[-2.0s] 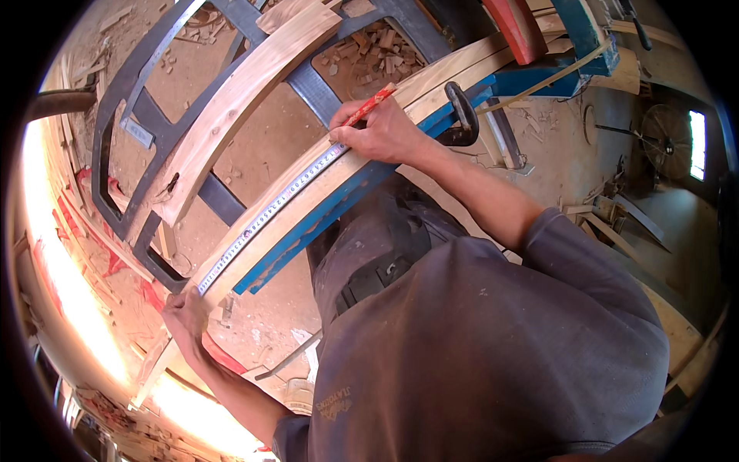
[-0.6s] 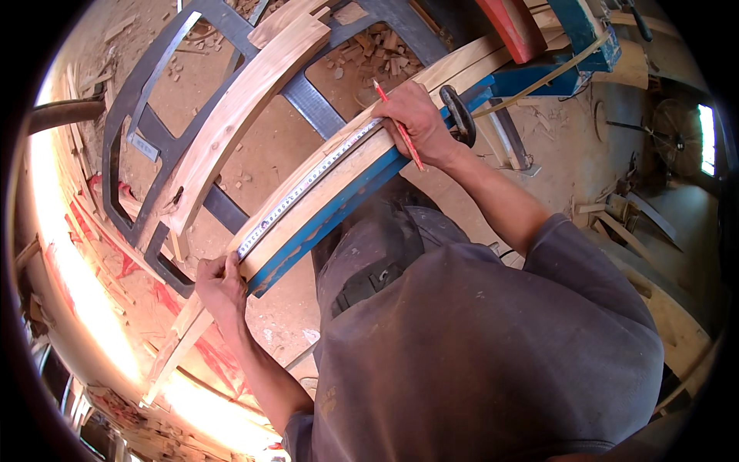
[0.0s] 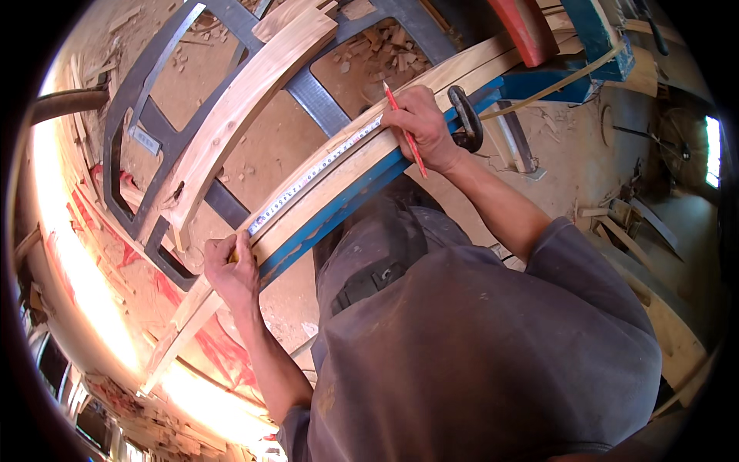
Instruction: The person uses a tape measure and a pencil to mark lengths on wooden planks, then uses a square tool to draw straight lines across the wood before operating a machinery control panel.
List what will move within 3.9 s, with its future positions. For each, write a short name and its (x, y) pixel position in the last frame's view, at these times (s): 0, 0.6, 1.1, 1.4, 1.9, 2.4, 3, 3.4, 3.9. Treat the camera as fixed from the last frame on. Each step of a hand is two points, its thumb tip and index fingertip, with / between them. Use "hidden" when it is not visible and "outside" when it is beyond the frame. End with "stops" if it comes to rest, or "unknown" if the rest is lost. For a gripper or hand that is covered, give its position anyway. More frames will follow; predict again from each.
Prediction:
red pencil: (405, 131) (403, 133) (402, 134) (401, 134) (401, 134) (400, 135) (413, 131) (383, 98) (377, 99)
right hand: (394, 121)/(387, 121) (390, 127)/(385, 125) (389, 128)/(383, 124) (388, 130)/(383, 125) (388, 130)/(382, 125) (387, 129)/(382, 124) (387, 118)/(379, 105) (355, 126)/(354, 126) (351, 125)/(354, 126)

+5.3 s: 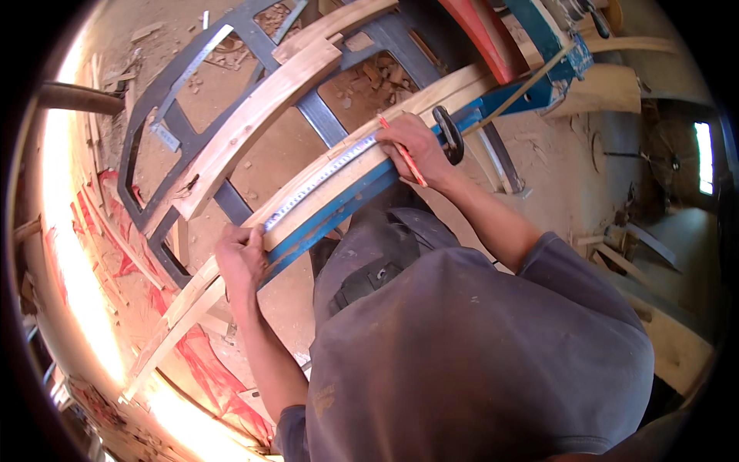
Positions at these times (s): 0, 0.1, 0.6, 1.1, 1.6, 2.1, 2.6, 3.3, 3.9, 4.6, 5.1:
tape measure: (319, 179) (329, 169) (380, 140) (386, 137) (377, 144) (347, 167) (334, 170) (345, 157) stops
red pencil: (403, 152) (411, 142) (433, 105) (448, 94) (402, 103) (367, 128) (390, 144) (406, 118) (423, 120) (442, 105) (420, 118)
left hand: (259, 228)/(257, 233) (270, 221)/(267, 228) (322, 171)/(314, 185) (323, 172)/(317, 183) (328, 172)/(322, 181) (298, 197)/(294, 206) (282, 207)/(277, 219) (286, 200)/(278, 214) (279, 207)/(271, 221) stops
right hand: (389, 145)/(382, 139) (400, 133)/(392, 128) (428, 112)/(419, 94) (445, 95)/(439, 84) (406, 115)/(394, 111) (365, 147)/(364, 136) (382, 145)/(370, 135) (407, 120)/(403, 117) (417, 113)/(412, 110) (433, 101)/(433, 97) (415, 112)/(410, 109)

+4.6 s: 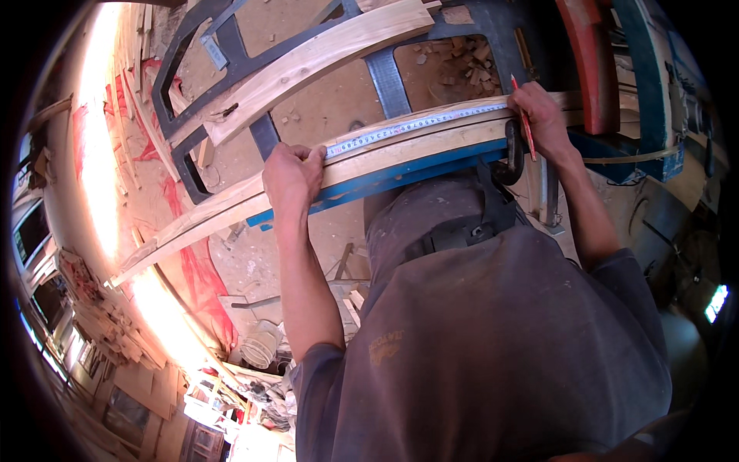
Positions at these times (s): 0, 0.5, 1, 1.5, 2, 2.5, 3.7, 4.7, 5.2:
tape measure: (413, 124) (409, 125) (413, 125) (412, 124) (411, 125) (410, 126) (416, 125) (437, 120) (430, 120)
red pencil: (524, 118) (496, 120) (512, 119) (510, 120) (509, 119) (510, 118) (525, 118) (562, 94) (569, 137)
right hand: (517, 109)/(519, 107) (494, 110)/(490, 106) (509, 108)/(506, 105) (507, 109)/(509, 108) (506, 108)/(508, 107) (506, 108)/(505, 107) (511, 109)/(507, 98) (533, 96)/(530, 98) (540, 124)/(540, 120)

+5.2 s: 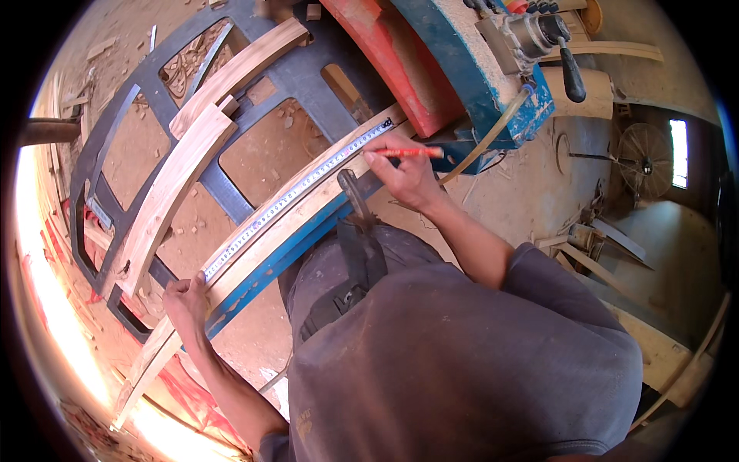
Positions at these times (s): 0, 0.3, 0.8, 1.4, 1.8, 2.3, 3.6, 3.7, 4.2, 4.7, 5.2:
tape measure: (289, 196) (289, 194) (285, 192) (272, 209) (272, 208) (272, 206) (269, 202) (269, 201) (262, 205) (244, 218) (223, 238)
red pencil: (406, 152) (392, 212) (399, 179) (366, 156) (370, 144) (370, 145) (368, 150) (366, 151) (359, 155) (347, 164) (312, 185)
long narrow wooden plank: (263, 208) (263, 208) (263, 208) (263, 208) (263, 208) (257, 207) (259, 198) (256, 196) (254, 194) (246, 199) (230, 216)
left hand: (198, 274)/(195, 289) (197, 276)/(196, 290) (195, 274)/(196, 288) (203, 270)/(198, 282) (204, 268)/(199, 279) (205, 267)/(201, 278) (198, 265)/(197, 275) (196, 264)/(195, 273) (197, 260)/(197, 271) (189, 270)/(188, 281) (173, 289)/(173, 298)
right hand: (369, 158)/(370, 153) (364, 195)/(358, 189) (384, 164)/(377, 151) (362, 148)/(344, 132) (360, 139)/(349, 124) (359, 145)/(347, 128) (352, 146)/(347, 132) (350, 144)/(345, 131) (346, 143)/(335, 134) (332, 144)/(318, 140) (301, 170)/(284, 163)

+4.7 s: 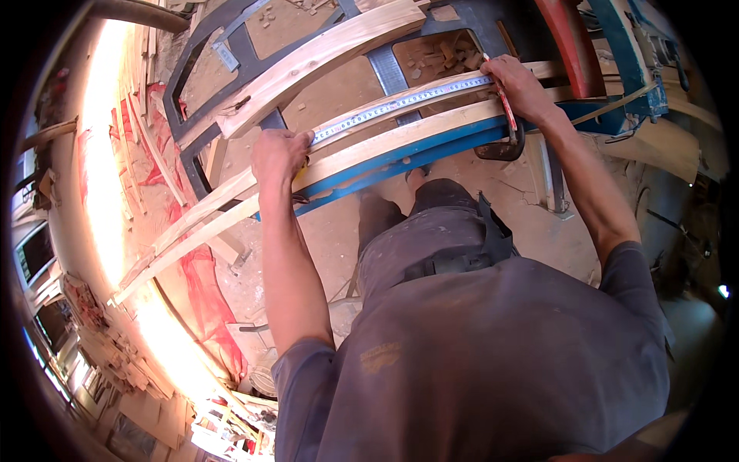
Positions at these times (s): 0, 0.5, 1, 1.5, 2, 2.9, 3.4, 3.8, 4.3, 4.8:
tape measure: (396, 105) (366, 115) (388, 113) (385, 111) (386, 114) (384, 115) (388, 118) (380, 143) (367, 147) (365, 131)
red pencil: (503, 100) (472, 102) (421, 177) (438, 157) (433, 155) (425, 152) (438, 150) (484, 152) (503, 120) (498, 91)
long narrow wooden plank: (387, 103) (364, 112) (390, 105) (389, 105) (395, 108) (398, 111) (382, 119) (376, 115) stops
left hand: (309, 136)/(298, 150) (276, 152)/(268, 164) (271, 152)/(263, 167) (264, 151)/(261, 169) (272, 151)/(264, 165) (280, 152)/(271, 165) (290, 167)/(283, 179) (273, 197)/(271, 206) (256, 198)/(249, 211) (256, 186)/(247, 201)
right hand: (495, 80)/(487, 70) (465, 87)/(455, 72) (413, 164)/(408, 148) (432, 143)/(433, 129) (430, 142)/(426, 128) (421, 139)/(414, 123) (428, 135)/(427, 123) (447, 129)/(435, 124) (471, 114)/(459, 116) (469, 95)/(462, 100)

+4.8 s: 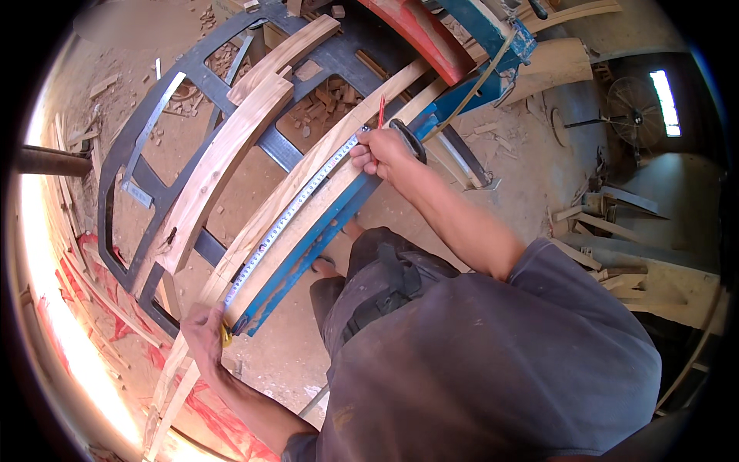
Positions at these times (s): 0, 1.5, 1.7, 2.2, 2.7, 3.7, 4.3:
tape measure: (286, 214) (283, 214) (283, 214) (284, 215) (284, 214) (283, 197) (276, 205)
red pencil: (381, 117) (382, 104) (382, 102) (382, 102) (385, 101) (353, 119) (328, 136)
left hand: (219, 305)/(218, 322) (224, 290)/(221, 303) (223, 289)/(220, 301) (223, 290)/(220, 301) (223, 290)/(221, 303) (222, 267)/(222, 283) (214, 279)/(216, 293)
right hand: (358, 134)/(355, 142) (364, 124)/(360, 128) (364, 125)/(360, 128) (364, 125)/(361, 128) (365, 122)/(364, 127) (354, 129)/(350, 119) (341, 140)/(334, 132)

